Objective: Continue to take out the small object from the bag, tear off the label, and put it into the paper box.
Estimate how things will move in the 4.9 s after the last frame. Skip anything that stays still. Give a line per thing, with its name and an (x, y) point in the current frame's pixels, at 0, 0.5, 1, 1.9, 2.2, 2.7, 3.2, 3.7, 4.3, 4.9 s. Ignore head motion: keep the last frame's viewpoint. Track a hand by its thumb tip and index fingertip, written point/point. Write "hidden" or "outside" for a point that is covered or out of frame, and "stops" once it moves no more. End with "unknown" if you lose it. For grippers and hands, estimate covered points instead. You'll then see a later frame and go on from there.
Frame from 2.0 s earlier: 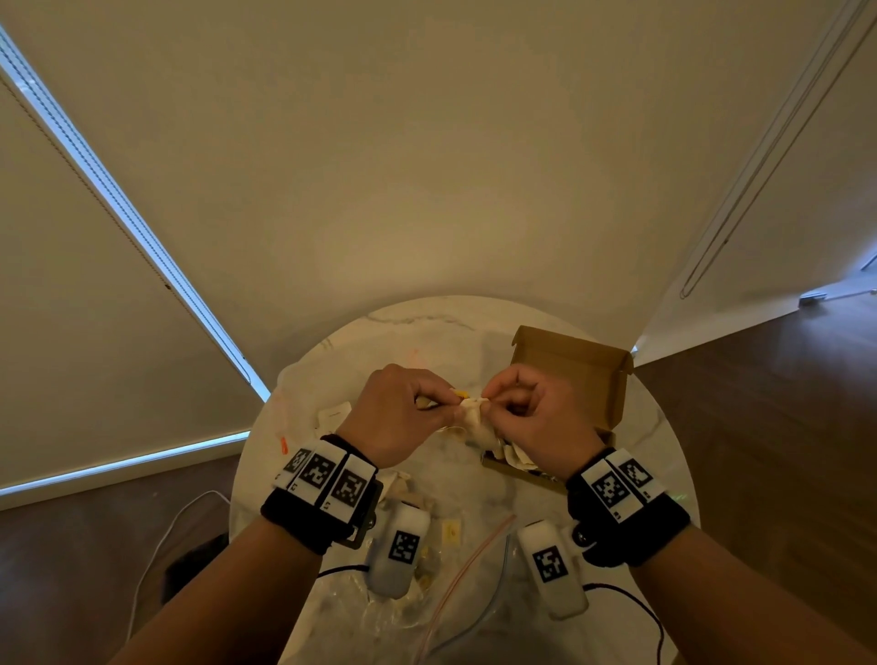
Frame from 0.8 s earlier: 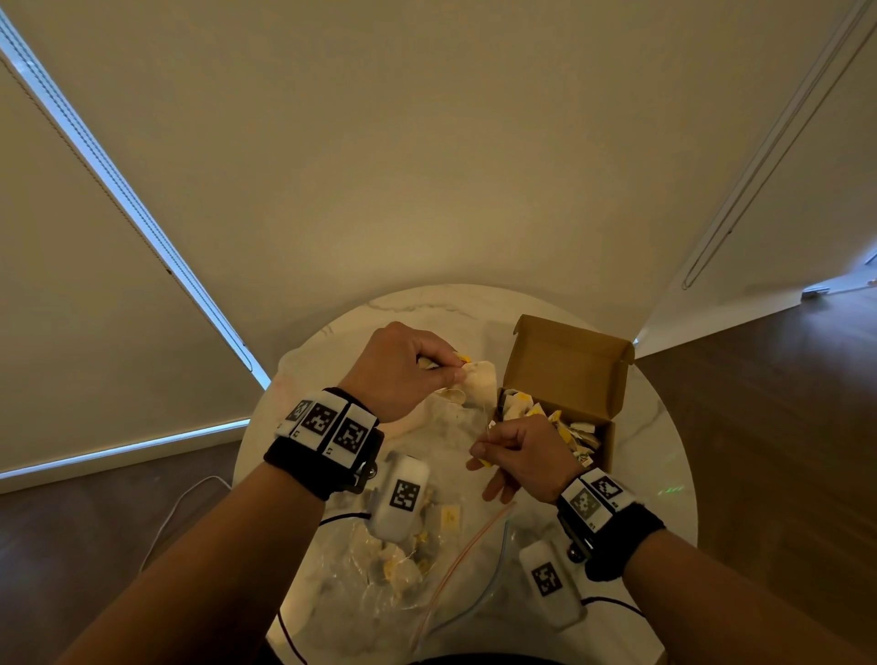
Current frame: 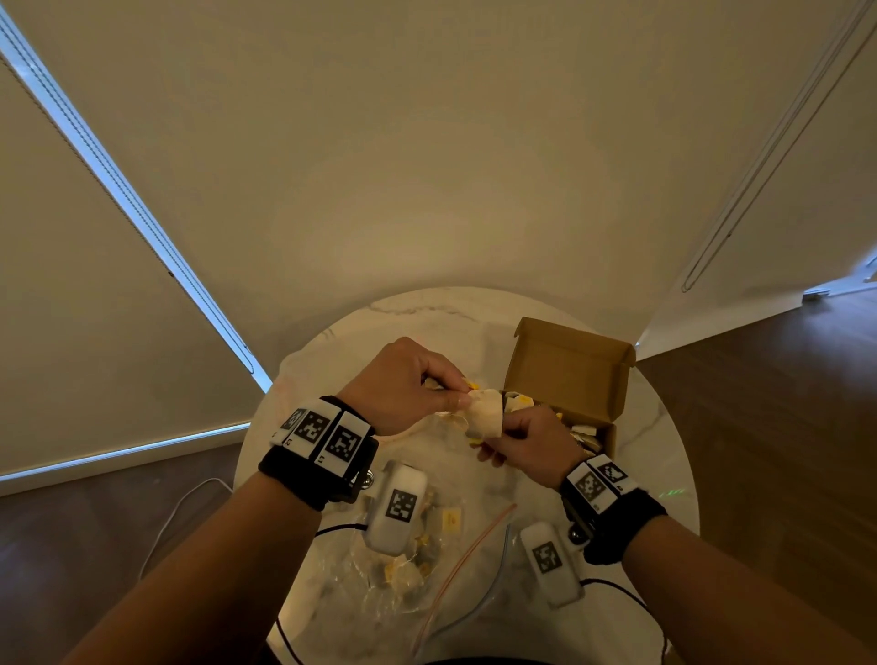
tea bag with yellow tag: (484, 413) (471, 432) (470, 429) (469, 411) (523, 390) (579, 410) hidden hidden hidden hidden
tea bag with white tag: hidden hidden hidden hidden (440, 392) (448, 406) (457, 407) (454, 399) (457, 398) (463, 399)
left hand: (464, 400)/(467, 395) (461, 424)/(463, 422) (457, 417)/(460, 412) (467, 415)/(452, 382) (468, 406)/(456, 376) (465, 410)/(458, 390) (472, 408)/(466, 392) (472, 400)/(463, 382) (452, 399)/(452, 378) (460, 391)/(459, 379)
right hand: (483, 434)/(473, 439) (482, 401)/(480, 399) (481, 419)/(473, 400) (477, 406)/(474, 401) (538, 380)/(530, 366) (578, 403)/(581, 401) (574, 408)/(568, 406) (473, 410)/(472, 410) (475, 407)/(479, 393) (472, 402)/(478, 402)

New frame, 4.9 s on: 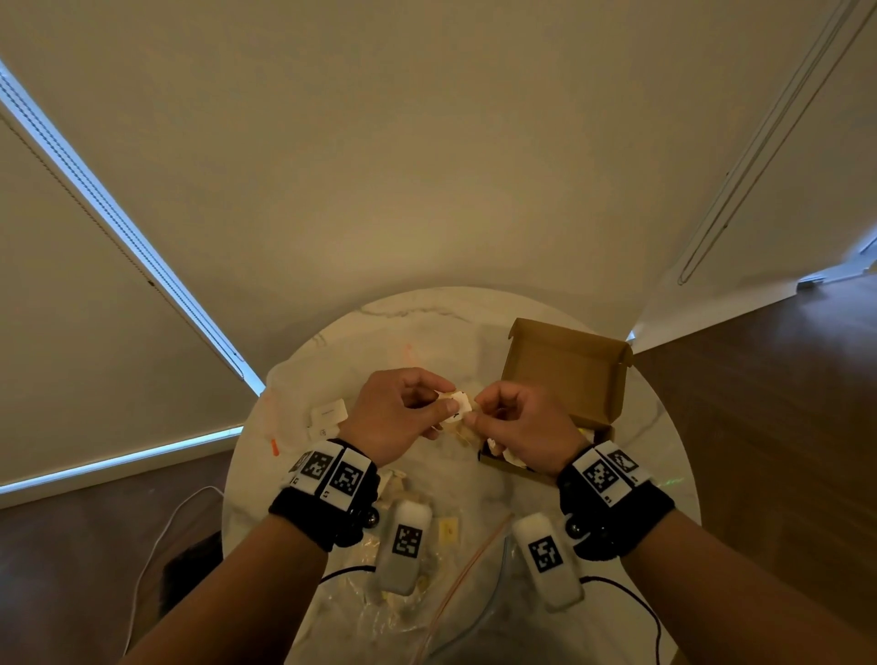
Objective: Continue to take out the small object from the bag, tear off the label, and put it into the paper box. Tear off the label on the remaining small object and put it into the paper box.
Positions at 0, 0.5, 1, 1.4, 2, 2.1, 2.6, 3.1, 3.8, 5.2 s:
clear plastic zip bag of tea bags: (430, 565) (430, 565) (430, 565) (430, 565) (430, 565) (430, 565) (417, 538) (431, 518) (430, 552) (449, 537)
tea bag with white tag: (456, 411) (459, 415) (572, 400) (578, 429) hidden hidden hidden hidden hidden hidden
left hand: (453, 403)/(452, 391) (451, 409)/(454, 403) (448, 421)/(448, 425) (414, 453)/(417, 451) (337, 560)/(320, 537) (337, 586)/(317, 552) (340, 530)/(341, 536) (346, 509)/(342, 521) (307, 576)/(322, 578) (367, 485)/(376, 479)
right hand: (466, 415)/(472, 414) (466, 405)/(466, 400) (580, 398)/(586, 395) (579, 431)/(585, 431) (509, 541)/(535, 570) (485, 566)/(503, 601) (499, 491)/(495, 507) (507, 494)/(508, 509) (526, 563)/(531, 565) (533, 580)/(537, 580)

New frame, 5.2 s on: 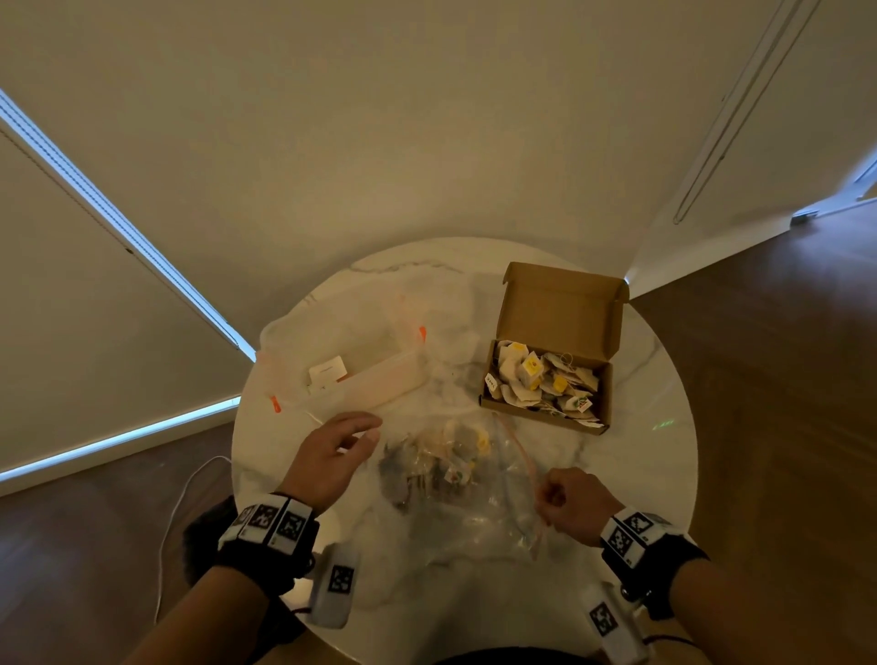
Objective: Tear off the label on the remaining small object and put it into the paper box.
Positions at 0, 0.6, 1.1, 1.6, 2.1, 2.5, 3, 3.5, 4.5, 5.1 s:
clear plastic zip bag of tea bags: (455, 477) (435, 453) (458, 452) (435, 449) (449, 447) (454, 458) (464, 507) stops
tea bag with yellow tag: hidden hidden hidden hidden (487, 435) (492, 367) (480, 354) (476, 379) (475, 393) (492, 343)
left hand: (371, 430)/(380, 424) (462, 497)/(463, 465) (456, 464)/(471, 454) (460, 465)/(472, 454) (435, 453)/(441, 442) (446, 454)/(451, 444) (511, 436)/(505, 373) (465, 357)/(491, 369) (475, 398)/(495, 389) (436, 394)/(453, 386)
right hand: (538, 508)/(542, 508) (475, 479)/(478, 480) (504, 459)/(492, 455) (480, 446)/(468, 434) (487, 440)/(479, 427) (491, 388)/(494, 367) (483, 374)/(483, 360) (477, 398)/(481, 377) (457, 383)/(449, 371) (509, 327)/(509, 320)

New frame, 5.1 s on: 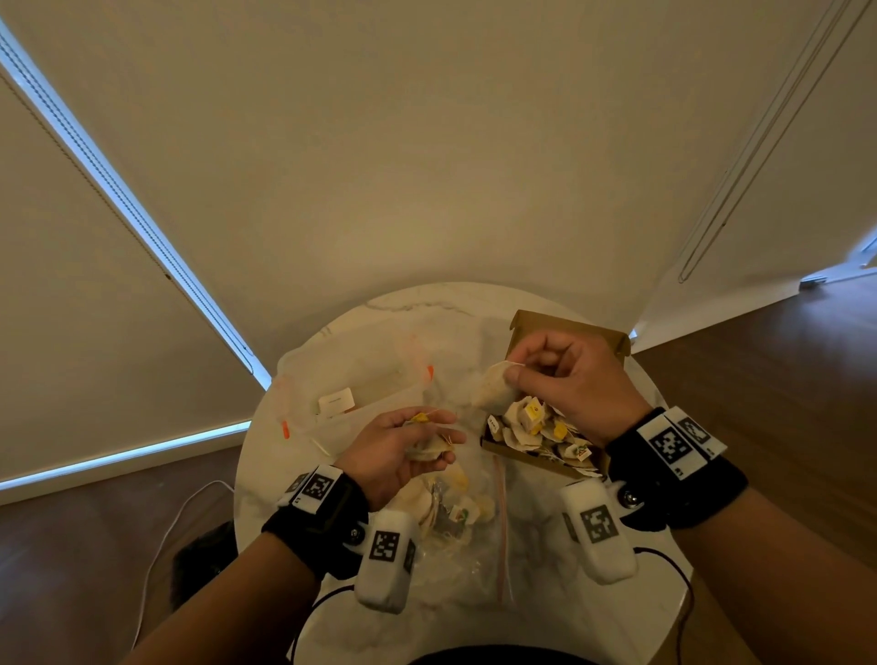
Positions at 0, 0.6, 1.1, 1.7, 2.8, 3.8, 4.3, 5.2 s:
tea bag with yellow tag: (493, 385) (497, 399) (488, 379) (453, 359) (465, 416) (472, 396) (456, 401) (499, 340)
tea bag with yellow tag: (428, 444) (436, 417) (448, 397) (419, 377) (431, 423) (438, 418) (422, 416) (412, 401)
left hand: (439, 430)/(456, 423) (469, 390)/(470, 403) (478, 364)/(478, 371) (443, 345)/(444, 350) (458, 383)/(460, 396) (445, 363)/(469, 386) (421, 351)/(455, 392) (446, 402)/(449, 385)
right hand: (510, 372)/(510, 365) (501, 377)/(504, 374) (508, 412)/(482, 373) (483, 466)/(461, 457) (481, 398)/(470, 385) (468, 407)/(464, 386) (465, 377)/(457, 381) (533, 322)/(518, 322)

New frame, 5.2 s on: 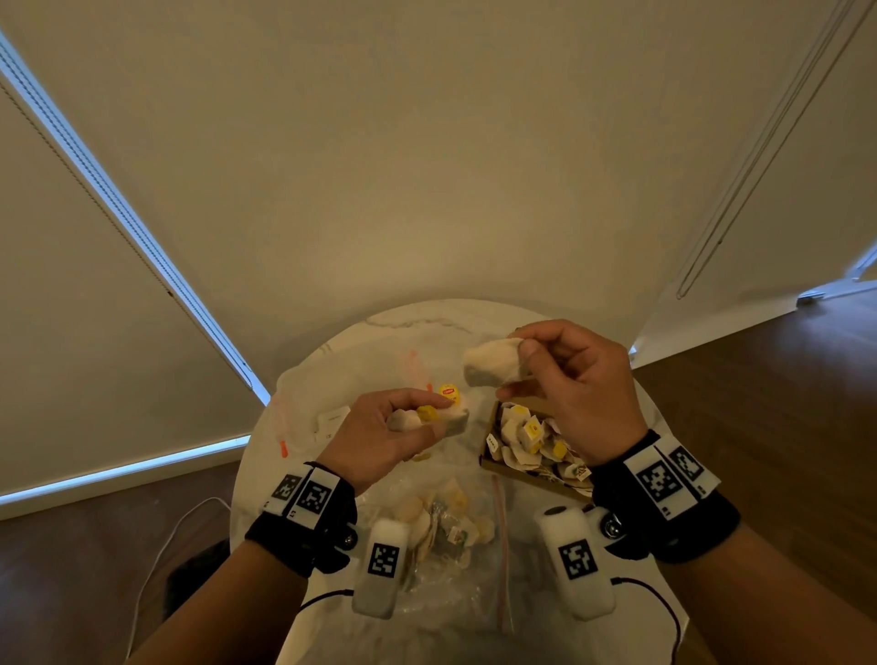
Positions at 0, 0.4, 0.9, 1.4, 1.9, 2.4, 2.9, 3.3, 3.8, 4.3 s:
tea bag with yellow tag: (495, 362) (485, 420) (480, 427) (463, 376) (462, 363) (472, 378) (472, 405) stops
tea bag with yellow tag: (408, 421) (434, 428) hidden hidden hidden hidden hidden hidden hidden hidden
left hand: (443, 423)/(445, 406) (477, 408)/(470, 407) (473, 402)/(472, 404) (448, 360)/(448, 362) (446, 346)/(448, 347) (456, 360)/(459, 364) (462, 388)/(460, 400) (459, 384)/(459, 396) (462, 388)/(462, 384) (466, 396)/(453, 383)
right hand: (528, 344)/(513, 344) (488, 393)/(475, 388) (485, 402)/(482, 399) (468, 440)/(462, 445) (479, 455)/(464, 443) (488, 414)/(483, 415) (488, 363)/(489, 360) (479, 390)/(470, 378) (482, 390)/(481, 355) (478, 390)/(480, 384)

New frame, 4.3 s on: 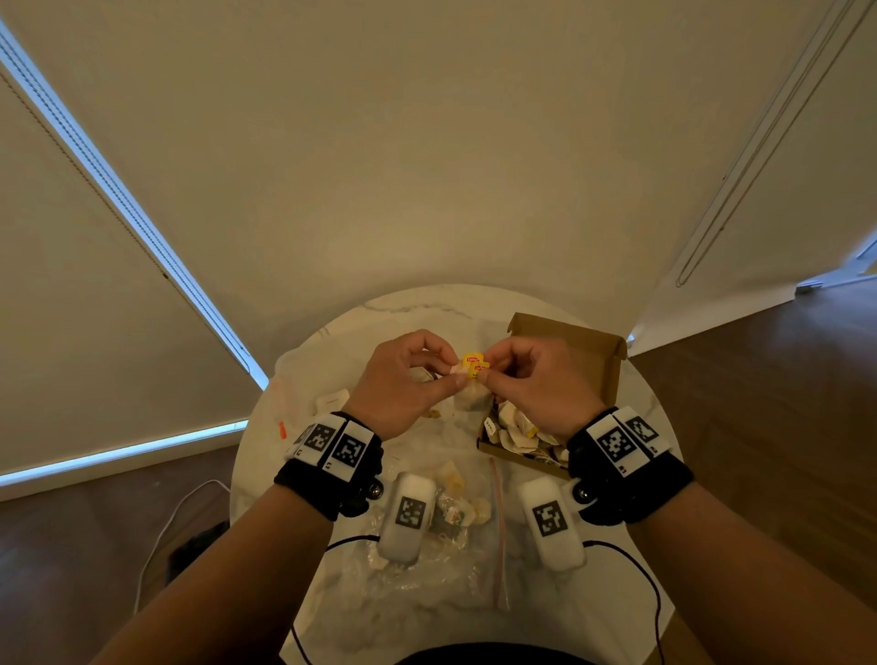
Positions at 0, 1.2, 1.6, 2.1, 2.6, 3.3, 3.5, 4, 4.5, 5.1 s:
tea bag with yellow tag: (471, 391) (507, 402) (508, 408) hidden hidden hidden hidden hidden hidden hidden
tea bag with yellow tag: hidden (431, 399) (435, 388) (451, 388) (462, 386) (462, 360) (455, 352) (461, 345) (466, 410) (461, 404)
left hand: (466, 377)/(453, 364) (433, 406)/(443, 383) (447, 398)/(439, 373) (451, 385)/(449, 372) (460, 411)/(464, 400) (448, 345)/(452, 343) (440, 339)/(444, 337) (444, 331)/(450, 329) (454, 395)/(460, 394) (450, 384)/(458, 387)
right hand: (477, 371)/(480, 365) (511, 405)/(510, 404) (514, 390)/(504, 392) (459, 378)/(459, 374) (474, 361)/(473, 361) (452, 431)/(436, 424) (457, 443)/(440, 436) (467, 432)/(465, 428) (477, 368)/(471, 358) (474, 392)/(466, 384)

